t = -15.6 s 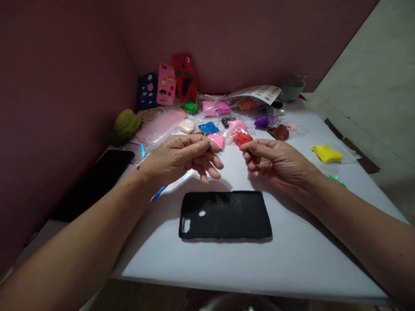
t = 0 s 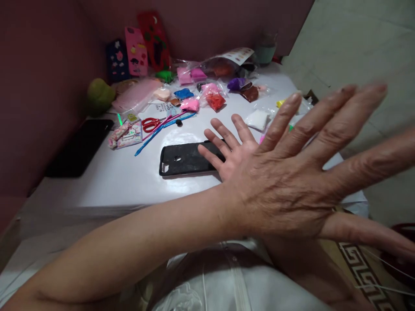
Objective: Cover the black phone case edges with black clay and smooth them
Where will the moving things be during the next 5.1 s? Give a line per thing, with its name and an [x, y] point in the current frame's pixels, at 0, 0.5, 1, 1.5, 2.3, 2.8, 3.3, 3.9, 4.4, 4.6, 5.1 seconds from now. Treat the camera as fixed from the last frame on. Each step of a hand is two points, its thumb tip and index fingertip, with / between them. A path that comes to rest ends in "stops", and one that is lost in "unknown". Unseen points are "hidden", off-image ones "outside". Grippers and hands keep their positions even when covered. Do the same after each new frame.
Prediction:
black clay piece (strip): hidden hidden hidden [243, 168] [219, 150] [182, 135] [188, 140] [190, 141] [190, 140] [187, 132] [182, 126]
left hand: outside/[369, 121] [406, 203]/[391, 126] [350, 164]/[330, 93] [280, 102]/[268, 81] [212, 153]/[212, 159] [180, 133]/[179, 140] [185, 139]/[185, 145] [186, 140]/[186, 144] [186, 138]/[186, 143] [185, 131]/[185, 138] [186, 116]/[190, 131]

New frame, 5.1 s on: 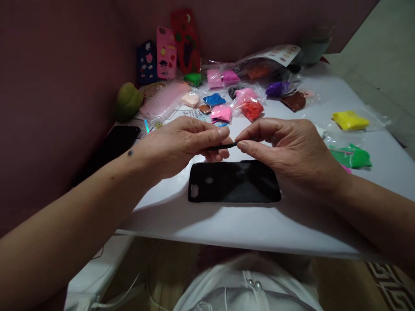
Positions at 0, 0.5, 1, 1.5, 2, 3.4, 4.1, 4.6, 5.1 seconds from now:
black clay piece (strip): [224, 146] [237, 140] [234, 138] [233, 139] [232, 139] [231, 143] stops
left hand: [232, 135]/[234, 153] [235, 145]/[235, 147] [229, 142]/[231, 148] [228, 144]/[229, 146] [224, 143]/[227, 144] [232, 151]/[234, 139] [229, 146]/[232, 144] [232, 149]/[232, 147] [233, 150]/[235, 147]
right hand: [239, 143]/[236, 149] [241, 143]/[236, 140] [242, 140]/[238, 142] [242, 141]/[238, 144] [246, 141]/[238, 141] [245, 144]/[240, 151] [243, 143]/[240, 146] [244, 145]/[238, 147] [244, 145]/[238, 150]

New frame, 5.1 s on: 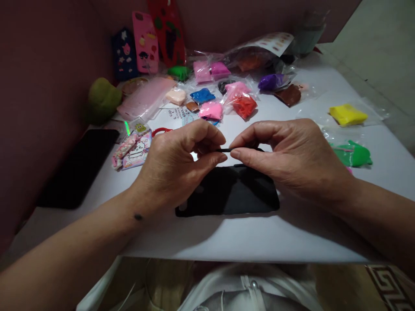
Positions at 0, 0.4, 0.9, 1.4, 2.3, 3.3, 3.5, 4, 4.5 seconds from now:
black clay piece (strip): [226, 149] [224, 149] [224, 146] [225, 153] [213, 166] [216, 166] stops
left hand: [224, 156]/[226, 153] [225, 161]/[226, 148] [216, 154]/[217, 145] [214, 154]/[214, 156] [199, 167]/[204, 170] stops
right hand: [237, 151]/[231, 156] [235, 152]/[229, 156] [237, 146]/[232, 147] [236, 157]/[230, 149] [229, 164]/[217, 161] [237, 163]/[225, 170] [238, 163]/[225, 170] [236, 168]/[229, 171] [240, 166]/[232, 174]

